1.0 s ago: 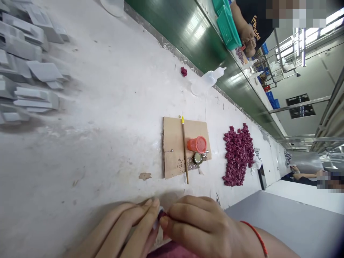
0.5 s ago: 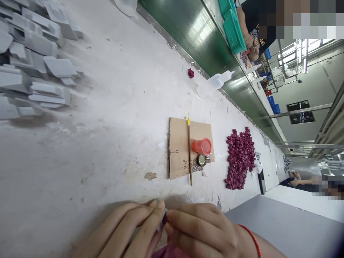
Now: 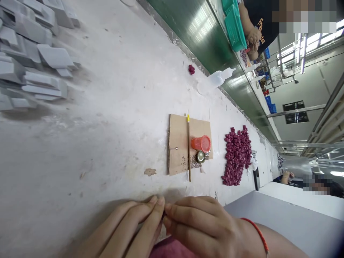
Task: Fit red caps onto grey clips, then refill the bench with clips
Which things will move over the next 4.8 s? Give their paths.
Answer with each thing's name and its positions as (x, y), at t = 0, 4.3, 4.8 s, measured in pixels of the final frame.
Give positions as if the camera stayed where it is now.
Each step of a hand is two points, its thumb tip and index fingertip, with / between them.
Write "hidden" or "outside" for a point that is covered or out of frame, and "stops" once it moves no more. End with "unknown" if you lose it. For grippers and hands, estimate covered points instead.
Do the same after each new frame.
grey plastic clip: (162, 215) outside outside
dark red cap: hidden (214, 161) (184, 214)
right hand: (174, 233)/(165, 224) (216, 166)/(218, 159) (185, 225)/(189, 209)

